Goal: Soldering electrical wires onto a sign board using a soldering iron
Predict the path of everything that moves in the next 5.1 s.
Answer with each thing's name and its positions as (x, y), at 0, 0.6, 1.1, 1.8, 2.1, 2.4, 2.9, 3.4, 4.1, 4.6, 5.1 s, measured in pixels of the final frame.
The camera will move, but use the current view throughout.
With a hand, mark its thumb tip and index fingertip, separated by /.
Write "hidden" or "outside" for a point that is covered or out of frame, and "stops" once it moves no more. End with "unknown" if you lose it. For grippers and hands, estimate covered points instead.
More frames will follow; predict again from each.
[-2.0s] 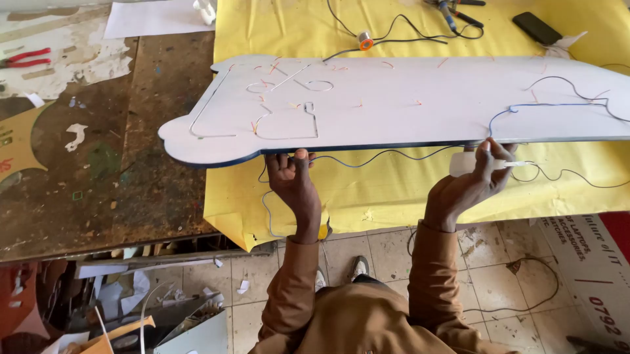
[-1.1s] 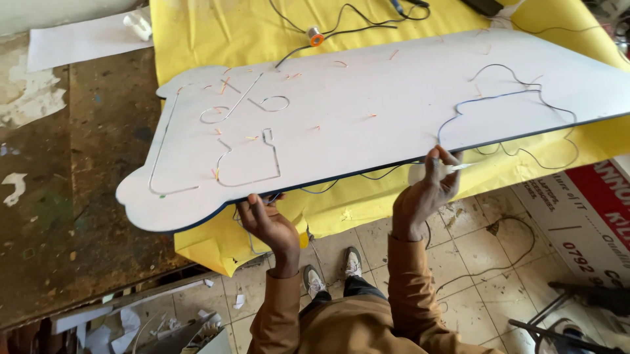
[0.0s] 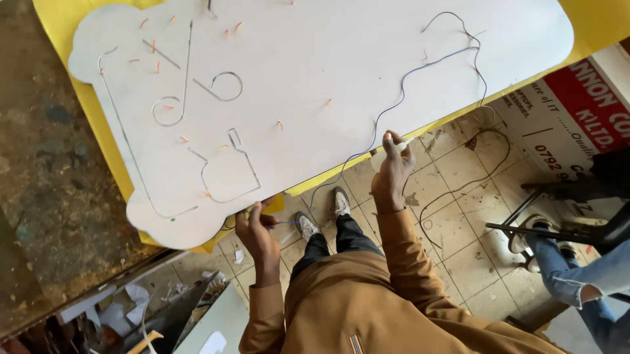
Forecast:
long blue wire: (349, 159) (299, 145) (282, 118) (289, 119) (282, 128) (267, 185) (277, 100) (271, 67) (300, 75) (283, 107) (279, 113)
small white glue bottle: (388, 156) (382, 156) (402, 156) (259, 220) (270, 220) (271, 218) (268, 209) (367, 106) (444, 24) (433, 3) (435, 15)
left hand: (259, 204)/(255, 203) (140, 235)/(140, 222) (173, 161)/(170, 151) (237, 228)/(223, 230) (219, 231)/(229, 226) (163, 295)/(169, 286) (106, 157)/(39, 161) (347, 114)/(346, 102) (390, 82)/(369, 93) (368, 87)/(362, 103) (364, 89)/(363, 93)
right hand: (387, 134)/(388, 132) (375, 142)/(376, 141) (390, 144)/(391, 141) (245, 238)/(235, 229) (249, 216)/(240, 208) (249, 215)/(244, 208) (248, 213)/(244, 211) (348, 105)/(345, 103) (437, 12)/(433, 15) outside (426, 10)/outside

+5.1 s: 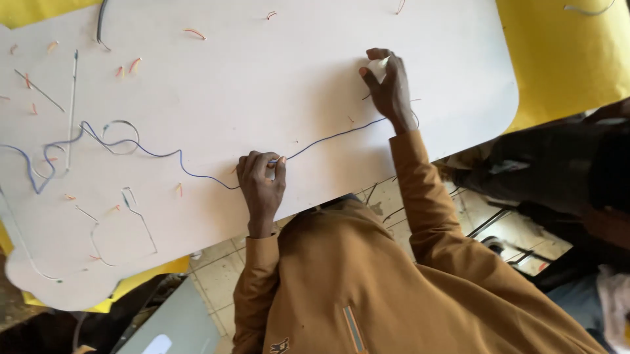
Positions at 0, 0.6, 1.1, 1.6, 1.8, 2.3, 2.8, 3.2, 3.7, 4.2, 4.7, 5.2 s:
long blue wire: (187, 174) (200, 165) (200, 165) (200, 165) (200, 165) (200, 165) (200, 165) (199, 165) (211, 198) (183, 206) stops
small white glue bottle: (378, 69) (393, 42) (389, 49) (389, 49) (389, 49) (389, 49) (389, 49) (389, 49) (389, 49) (389, 49) (389, 49) hidden
blue-handled soldering iron: hidden hidden outside outside outside (228, 131) (383, 60) (410, 87) (371, 107) (372, 125) stops
left hand: (281, 158)/(279, 163) (283, 96)/(283, 93) outside outside outside (260, 126)/(277, 129) (345, 163)/(328, 141) (324, 152)/(328, 145) (310, 166)/(307, 174) (277, 165)/(273, 171) (273, 161)/(270, 171) (275, 160)/(273, 159)
right hand: (363, 69)/(368, 54) (387, 63)/(393, 14) outside outside outside (299, 149)/(278, 124) (424, 79)/(403, 64) (430, 85)/(421, 82) (395, 97)/(378, 92) (404, 108)/(380, 107) (397, 113)/(381, 109) (391, 119)/(387, 114)

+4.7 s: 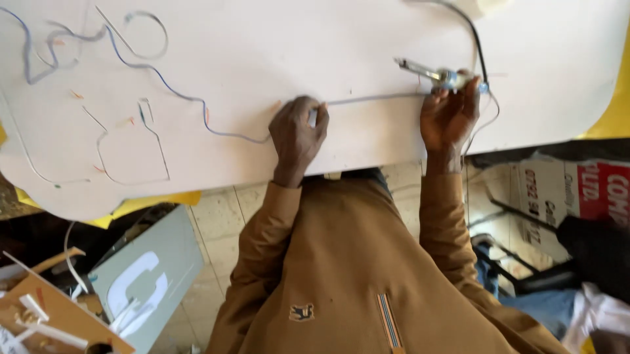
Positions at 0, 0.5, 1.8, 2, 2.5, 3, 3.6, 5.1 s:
long blue wire: (207, 126) (207, 131) (212, 98) (209, 100) (213, 104) stops
blue-handled soldering iron: (450, 80) (450, 82) (440, 65) (441, 65) (445, 75) (414, 81) (398, 81) (389, 84)
left hand: (322, 101)/(316, 113) (323, 101)/(321, 100) (348, 111)/(341, 112) (339, 107)/(335, 111) (333, 101)/(332, 106) stops
right hand: (478, 80)/(462, 70) (469, 86)/(465, 79) (474, 55)/(464, 54) (473, 58)/(463, 54) (483, 57)/(476, 60) (440, 66)/(441, 65) (418, 65)/(429, 74) (407, 66)/(424, 80)

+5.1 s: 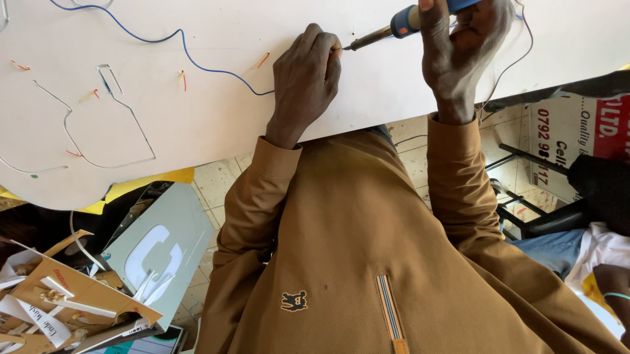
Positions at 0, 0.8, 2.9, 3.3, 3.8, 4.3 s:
long blue wire: (195, 65) (196, 63) (199, 65) (199, 65) (199, 66) (207, 71)
blue-handled soldering iron: (409, 21) (407, 21) (405, 37) (416, 38) (548, 30) (440, 19)
right hand: outside/(452, 11) outside/(443, 17) (427, 20)/(440, 28) (444, 24)/(479, 13) (523, 3)/outside (498, 29)/(452, 12)

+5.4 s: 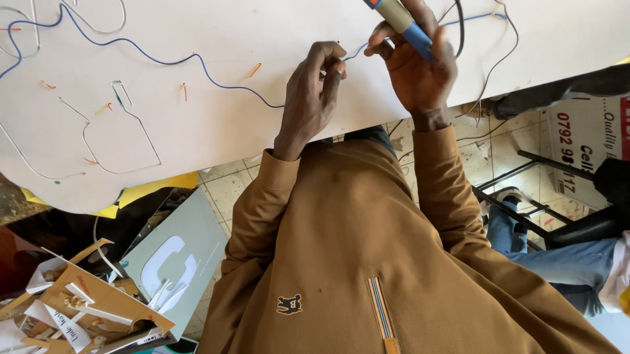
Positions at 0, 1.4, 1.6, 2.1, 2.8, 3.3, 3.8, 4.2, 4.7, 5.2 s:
long blue wire: (214, 83) (227, 103) (222, 103) (214, 94) (217, 94) (217, 94) (214, 95) (212, 93) (211, 97) (212, 99)
blue-handled soldering iron: (392, 12) (386, 10) (378, 13) (365, 22) (363, 35) (362, 34) (371, 30) (384, 40) (423, 60) (408, 41)
left hand: (339, 64)/(341, 64) (343, 54)/(354, 50) (329, 52)/(334, 43) (339, 58)/(340, 60) (338, 61)/(339, 64) (335, 70)/(338, 64) (335, 56)/(338, 65) (330, 62)/(330, 66) (320, 61)/(321, 67) (322, 59)/(323, 63)
right hand: (437, 38)/(403, 2) (361, 47)/(363, 38) (349, 50)/(361, 41) (344, 55)/(354, 46) (345, 60)/(353, 52) (345, 63)/(354, 54) (342, 53)/(358, 53) (379, 68)/(375, 55) (444, 56)/(456, 59) (447, 11)/(450, 33)

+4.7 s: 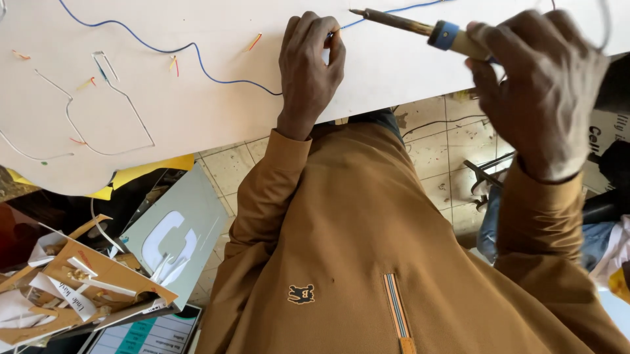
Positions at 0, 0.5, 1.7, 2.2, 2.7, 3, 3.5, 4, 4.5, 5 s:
blue-handled soldering iron: (448, 37) (435, 16) (430, 13) (423, 10) outside outside outside outside outside outside
left hand: (331, 36)/(333, 44) (333, 34)/(335, 39) (332, 36)/(336, 41) (333, 34)/(335, 38) (338, 35)/(342, 40) (345, 25)/(347, 31) (350, 21)/(348, 21) (345, 27)/(349, 17) (349, 24)/(350, 24) (348, 25)/(350, 30)
right hand: (472, 33)/(486, 37) outside/(486, 8) outside outside outside (370, 17)/(365, 16) (354, 17)/(370, 25) (356, 17)/(367, 18) (353, 16)/(365, 16) (357, 17)/(358, 20)

